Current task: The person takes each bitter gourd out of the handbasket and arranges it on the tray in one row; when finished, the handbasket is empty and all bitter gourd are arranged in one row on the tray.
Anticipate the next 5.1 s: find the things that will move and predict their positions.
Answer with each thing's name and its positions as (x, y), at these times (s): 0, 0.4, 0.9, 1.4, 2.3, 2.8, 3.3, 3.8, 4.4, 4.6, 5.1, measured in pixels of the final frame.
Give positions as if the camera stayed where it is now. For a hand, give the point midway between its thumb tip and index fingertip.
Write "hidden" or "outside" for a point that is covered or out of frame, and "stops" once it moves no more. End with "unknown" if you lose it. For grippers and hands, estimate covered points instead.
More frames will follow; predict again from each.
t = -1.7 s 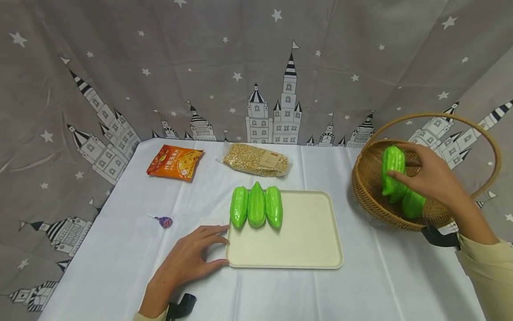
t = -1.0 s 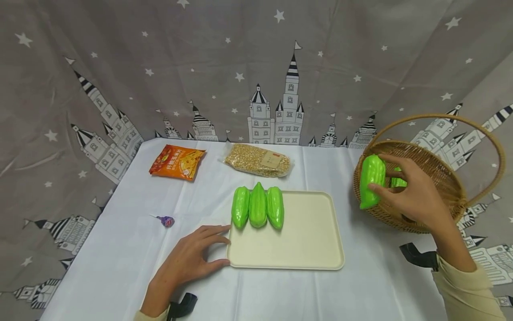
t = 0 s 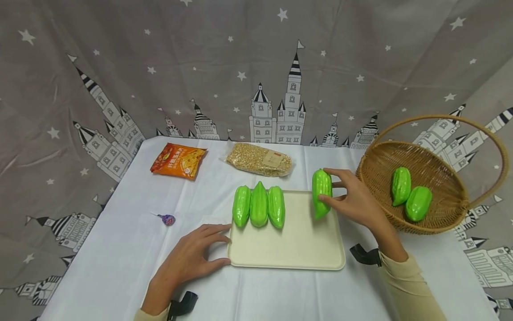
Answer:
green bitter gourd: (321, 193) (311, 199) (300, 205) (295, 208) stops
right hand: (312, 184) (300, 189) (290, 194) (285, 197) (283, 195) (296, 187) (327, 176) (365, 159) (386, 154) (389, 156) (392, 167)

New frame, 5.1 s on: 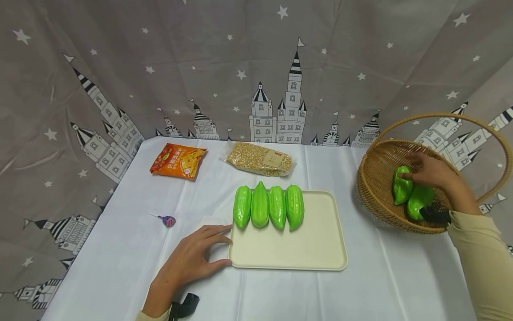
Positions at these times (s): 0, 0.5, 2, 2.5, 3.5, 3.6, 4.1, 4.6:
green bitter gourd: (402, 185) (400, 187) (399, 173) (392, 175) (383, 171) (379, 173) (355, 185) (337, 196)
right hand: (394, 166) (388, 176) (386, 163) (381, 167) (374, 165) (369, 167) (346, 179) (327, 189)

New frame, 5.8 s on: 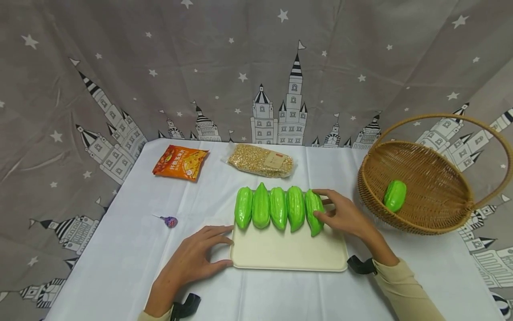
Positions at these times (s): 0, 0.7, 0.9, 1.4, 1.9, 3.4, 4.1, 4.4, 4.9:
right hand: (303, 202) (303, 201) (303, 201) (312, 196) (329, 188) (381, 182) (382, 192) (381, 193) (382, 184)

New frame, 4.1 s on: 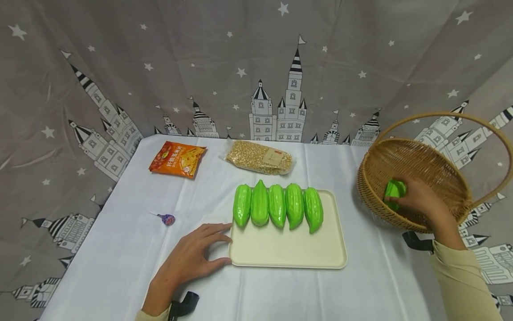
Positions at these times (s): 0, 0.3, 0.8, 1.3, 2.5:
green bitter gourd: (394, 193) (393, 195) (392, 189) (394, 177) (348, 196)
right hand: (380, 190) (380, 191) (381, 182) (384, 172) (338, 194)

